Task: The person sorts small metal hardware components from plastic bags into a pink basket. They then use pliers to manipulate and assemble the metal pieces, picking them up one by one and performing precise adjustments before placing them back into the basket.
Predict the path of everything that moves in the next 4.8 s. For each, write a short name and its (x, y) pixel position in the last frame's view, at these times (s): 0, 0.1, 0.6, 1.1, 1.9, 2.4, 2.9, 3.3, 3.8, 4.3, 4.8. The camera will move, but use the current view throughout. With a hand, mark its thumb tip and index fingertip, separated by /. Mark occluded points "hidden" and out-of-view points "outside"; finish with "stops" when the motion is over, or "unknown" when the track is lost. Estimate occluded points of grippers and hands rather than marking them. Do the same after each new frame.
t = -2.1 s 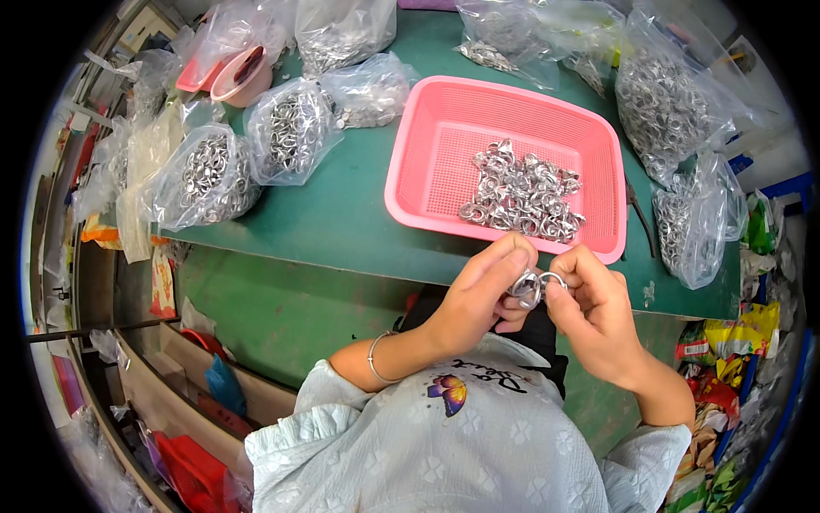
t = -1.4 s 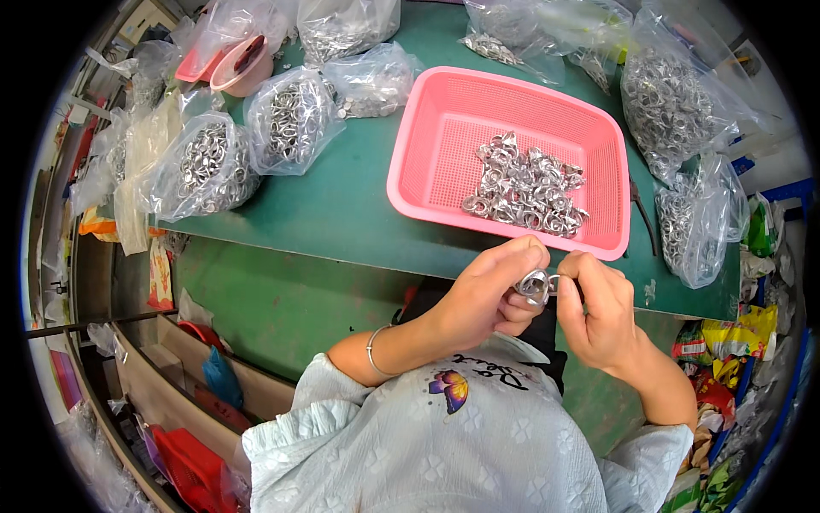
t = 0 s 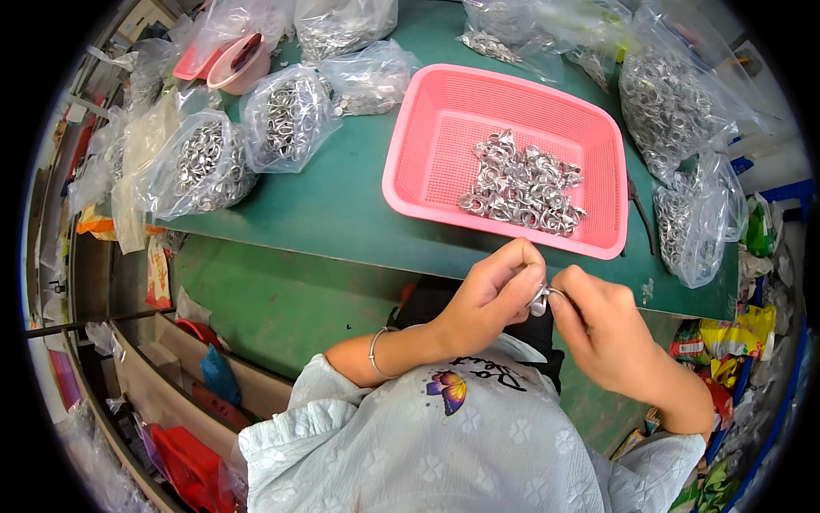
silver metal clasp and ring assembly: (539, 299) (540, 298) (534, 294) (539, 276) (546, 267) (558, 258) (569, 240) (561, 228) (574, 227) (552, 202) (541, 197)
left hand: (537, 266)/(534, 285) (538, 259)/(536, 285) (534, 253)/(533, 290) (535, 240)/(543, 274) (543, 280)/(552, 239) (548, 270)/(557, 227) (546, 239)/(554, 215) (531, 224)/(552, 206) (561, 242)/(564, 201) (563, 222)/(551, 169) (559, 217)/(548, 153)
right hand: (557, 301)/(563, 296) (559, 301)/(564, 300) (560, 299)/(561, 294) (566, 275)/(569, 278) (563, 292)/(574, 263) (569, 282)/(580, 260) (587, 243)/(586, 217) (578, 255)/(582, 216) (587, 247)/(590, 211) (643, 212)/(657, 190) (638, 226)/(655, 205)

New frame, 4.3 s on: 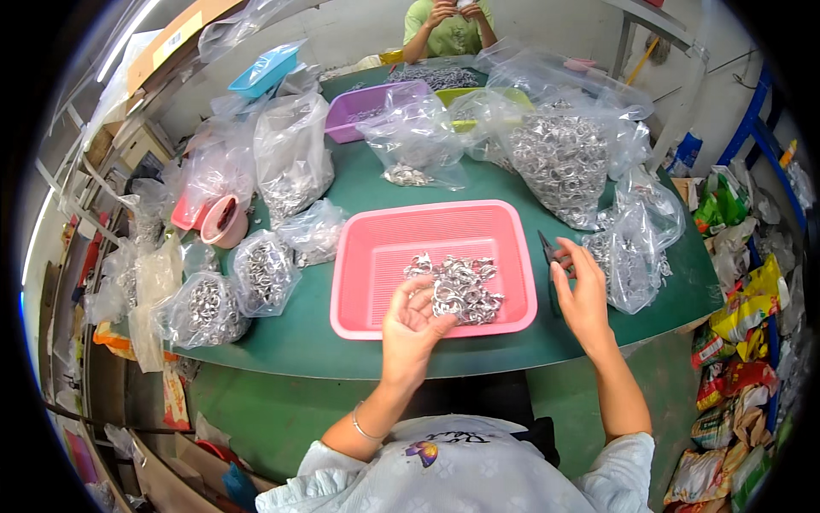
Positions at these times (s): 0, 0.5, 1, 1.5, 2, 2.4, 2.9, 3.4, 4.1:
silver metal clasp and ring assembly: (443, 303) (434, 302) (449, 328) (449, 333) (450, 321) (443, 321) (440, 316) (460, 332) (473, 317)
green-handled pliers: (552, 263) (573, 263) (522, 317) (506, 340) (490, 360) (479, 376) (506, 324) (493, 337) (503, 305)
left hand: (455, 315)/(438, 278) (449, 313)/(432, 266) (464, 345)/(450, 296) (448, 348)/(441, 312) (445, 340)/(440, 305) (442, 337)/(432, 304) (424, 326)/(432, 292) (443, 341)/(452, 307) (453, 334)/(454, 292)
right hand: (553, 272)/(560, 246) (573, 281)/(584, 255) (496, 328)/(494, 320) (471, 334)/(477, 320) (468, 336)/(467, 325) (468, 360)/(447, 339) (482, 330)/(487, 303) (485, 343)/(484, 317) (501, 300)/(502, 295)

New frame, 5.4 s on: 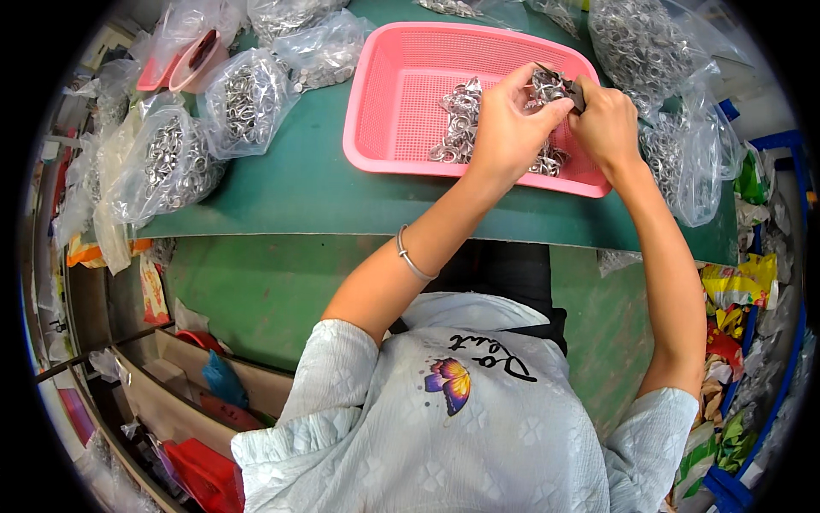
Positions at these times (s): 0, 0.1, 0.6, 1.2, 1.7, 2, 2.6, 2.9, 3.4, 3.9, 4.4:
silver metal clasp and ring assembly: (547, 87) (554, 88) (560, 77) (552, 71) (561, 75) (555, 71) (473, 30) (516, 94) (528, 146) (537, 169) (540, 195)
green-handled pliers: (578, 96) (583, 98) (592, 87) (583, 86) (590, 87) (581, 83) (626, 114) (608, 129) (630, 136) stops
left hand: (570, 109)/(561, 79) (573, 106)/(562, 75) (580, 98)/(567, 64) (576, 93)/(566, 61) (589, 99)/(581, 69) (575, 92)/(576, 71) (489, 46)/(480, 17) (524, 109)/(513, 71) (522, 166)/(522, 113) (519, 189)/(526, 144) (521, 210)/(532, 162)
right hand: (569, 100)/(579, 96) (572, 101)/(582, 96) (577, 83)/(592, 87) (580, 90)/(588, 91) (584, 85)/(592, 82) (579, 86)/(586, 78) (607, 114)/(620, 120) (602, 127)/(615, 121) (540, 164)/(543, 146) (567, 175)/(561, 162) (560, 203)/(563, 167)

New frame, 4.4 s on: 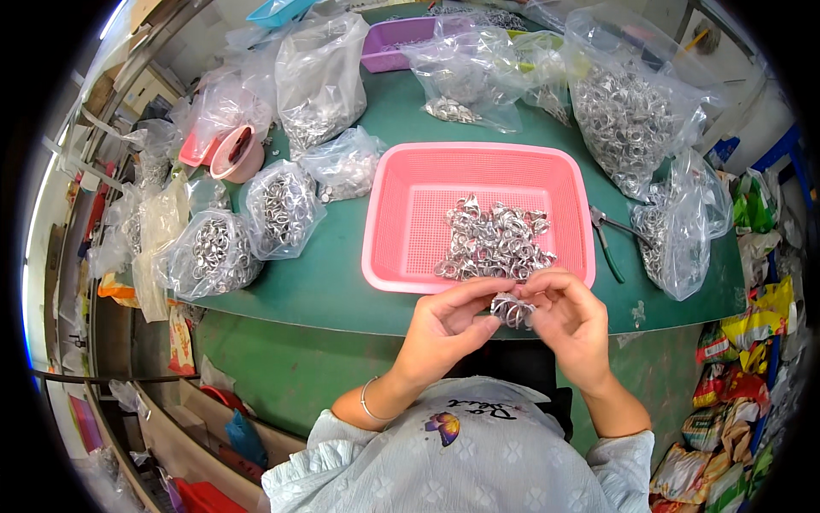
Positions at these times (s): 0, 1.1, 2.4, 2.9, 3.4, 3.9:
silver metal clasp and ring assembly: (511, 309) (512, 334) (510, 336) (511, 340) (518, 342) (517, 336)
left hand: (495, 323)/(507, 281) (493, 337)/(511, 305) (503, 346)/(517, 308) (503, 361)/(513, 322) (501, 350)/(513, 319) (496, 331)/(516, 314)
right hand: (529, 313)/(529, 285) (525, 329)/(528, 328) (530, 331)/(534, 332) (516, 363)/(530, 339) (527, 360)/(532, 332) (528, 351)/(526, 326)

